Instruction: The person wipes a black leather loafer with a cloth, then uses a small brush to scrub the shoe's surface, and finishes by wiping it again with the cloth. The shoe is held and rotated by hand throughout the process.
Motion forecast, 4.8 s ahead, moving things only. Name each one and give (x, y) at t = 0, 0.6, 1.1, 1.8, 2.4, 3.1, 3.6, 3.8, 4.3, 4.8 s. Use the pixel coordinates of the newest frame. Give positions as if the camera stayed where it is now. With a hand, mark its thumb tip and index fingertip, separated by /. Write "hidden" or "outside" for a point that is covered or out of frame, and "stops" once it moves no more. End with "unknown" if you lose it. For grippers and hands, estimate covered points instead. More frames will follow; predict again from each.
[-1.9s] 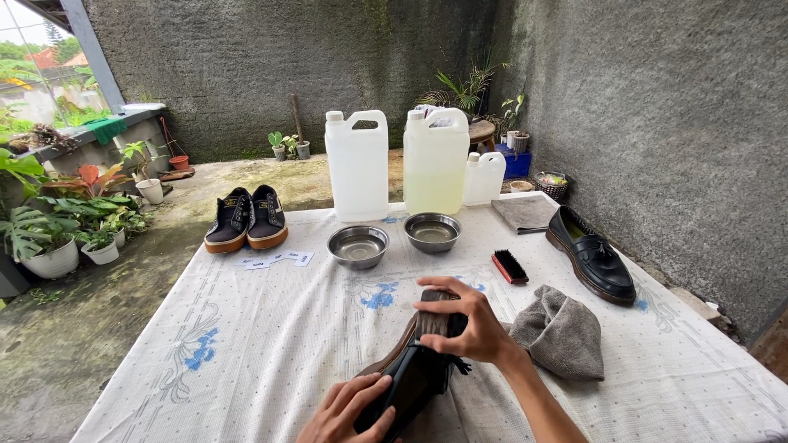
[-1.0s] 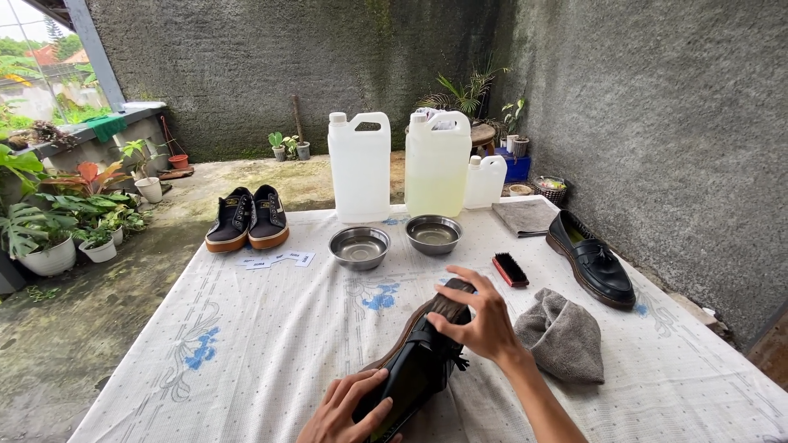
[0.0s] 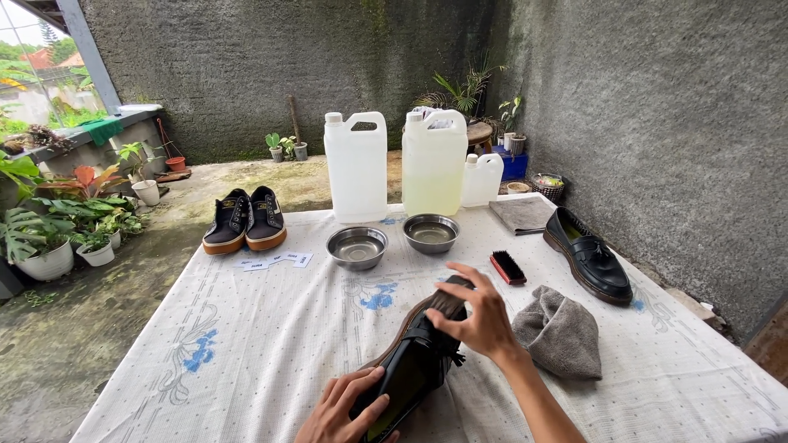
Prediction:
wooden scrub brush with pale bristles: (449, 298) (446, 300) (426, 326) (438, 310) (435, 315) (439, 313) (424, 324) (425, 323) (424, 323) (440, 307)
left hand: (400, 431)/(386, 397) (400, 433)/(389, 392) (383, 420)/(392, 404) (402, 435)/(389, 399) (397, 427)/(382, 392) (390, 419)/(376, 382) (386, 415)/(372, 377) stops
right hand: (428, 316)/(438, 287) (425, 321)/(433, 291) (414, 356)/(405, 321) (418, 330)/(425, 300) (420, 334)/(420, 304) (424, 332)/(431, 300) (411, 340)/(411, 308) (416, 341)/(413, 310) (412, 339)/(413, 308) (421, 316)/(433, 293)

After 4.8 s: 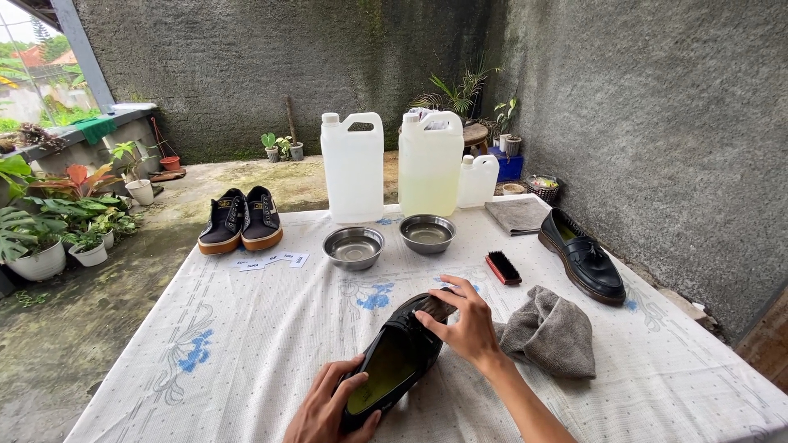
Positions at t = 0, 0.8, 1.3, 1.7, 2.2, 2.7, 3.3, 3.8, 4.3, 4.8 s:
wooden scrub brush with pale bristles: (437, 306) (443, 304) (421, 330) (444, 308) (417, 338) (432, 315) (440, 319) (446, 314) stops
left hand: (380, 412)/(368, 377) (382, 413)/(369, 378) (379, 411)/(366, 374) (380, 411)/(366, 376) (368, 397)/(354, 366) (364, 392)/(354, 365) (359, 374)/(345, 349) stops
right hand: (418, 316)/(430, 293) (420, 311)/(439, 291) (411, 352)/(408, 315) (421, 318)/(438, 296) (404, 357)/(400, 324) (417, 327)/(425, 302) (429, 340)/(429, 309) (436, 338)/(433, 306) (436, 323)/(441, 296) (430, 326)/(437, 300)

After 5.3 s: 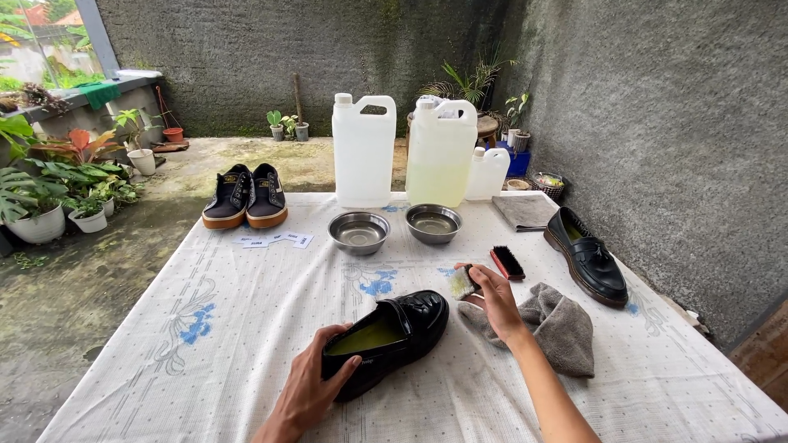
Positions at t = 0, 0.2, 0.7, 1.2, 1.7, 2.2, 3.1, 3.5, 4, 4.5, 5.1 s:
black leather tassel loafer: (387, 341) (390, 340) (395, 342) (402, 344) (401, 353) (402, 362) (402, 352) (396, 343) (386, 341) (384, 330) (382, 330)
wooden scrub brush with pale bristles: (464, 282) (461, 282) (444, 299) (456, 292) (466, 293) (473, 301) (463, 298) (464, 293) (484, 330) (470, 372) (470, 372)
crumpled gray cloth: (554, 330) (554, 330) (554, 330) (554, 330) (554, 330) (554, 330) (554, 330) (554, 330) (554, 330) (554, 330) (518, 292)
left hand: (359, 360)/(349, 332) (364, 369)/(354, 336) (376, 389)/(364, 349) (382, 401)/(375, 358) (387, 410)/(380, 366) (393, 422)/(384, 379) (390, 412)/(380, 365) (378, 394)/(368, 357) (355, 356)/(345, 330) (354, 324)/(340, 305) (368, 351)/(345, 302)
right hand: (472, 271)/(459, 270) (473, 272)/(457, 266) (431, 312)/(435, 285) (434, 299)/(444, 276) (427, 305)/(436, 281) (417, 324)/(419, 292) (424, 309)/(433, 287) (443, 303)/(454, 276) (461, 342)/(460, 312) (483, 390)/(482, 343) (537, 274)/(529, 281)

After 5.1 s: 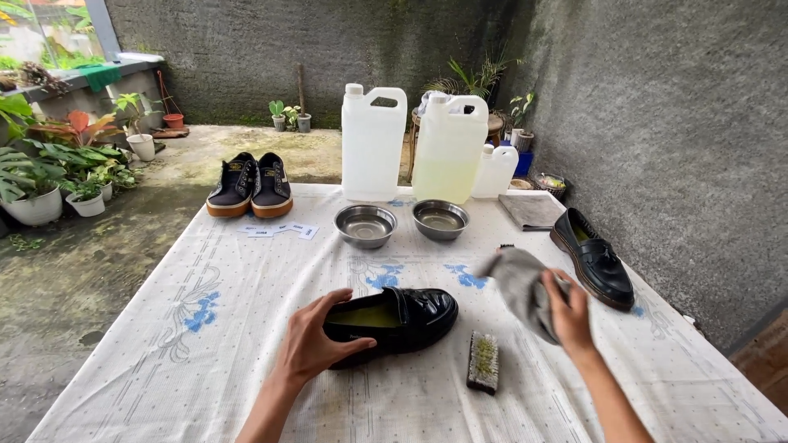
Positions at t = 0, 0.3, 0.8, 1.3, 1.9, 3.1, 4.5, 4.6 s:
black leather tassel loafer: (389, 324) (375, 328) (377, 326) (367, 330) (387, 321) (389, 324) (381, 338) (381, 335)
crumpled gray cloth: (527, 290) (411, 311) (436, 312) (425, 315) (472, 312) (439, 312) stops
left hand: (374, 344)/(352, 294) (374, 343)/(336, 284) (373, 341)/(345, 296) (374, 344)/(343, 293) (373, 343)/(343, 290) (408, 343)/(380, 294) (403, 340)/(372, 309) (406, 340)/(373, 309)
right hand: (546, 274)/(538, 280) (400, 306)/(385, 274) (426, 310)/(409, 292) (393, 322)/(380, 301) (465, 309)/(445, 293) (412, 308)/(407, 294) (427, 321)/(395, 296) (430, 323)/(408, 299)

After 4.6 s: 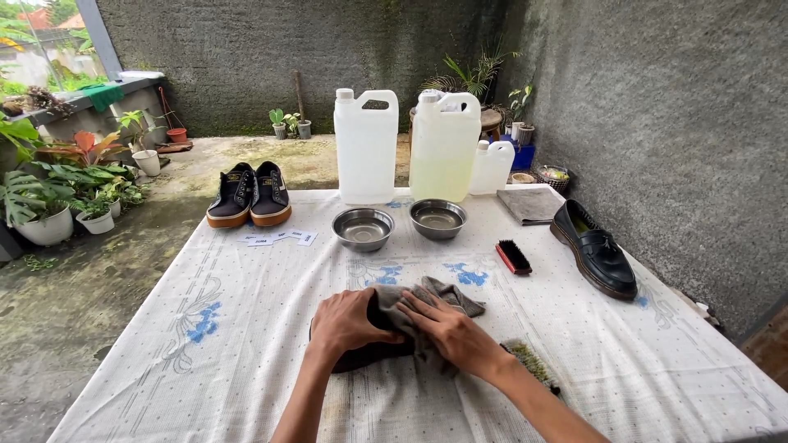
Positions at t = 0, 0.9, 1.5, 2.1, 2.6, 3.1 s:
crumpled gray cloth: (428, 315) (444, 312) (453, 306) (456, 303) (453, 313) (456, 324)
left hand: (403, 341)/(370, 311) (404, 341)/(373, 311) (405, 342)/(377, 300) stops
right hand: (426, 323)/(402, 300) (457, 325)/(427, 317) (457, 304)/(438, 305) (458, 302)/(436, 297) (465, 330)/(427, 304) (470, 338)/(425, 320)

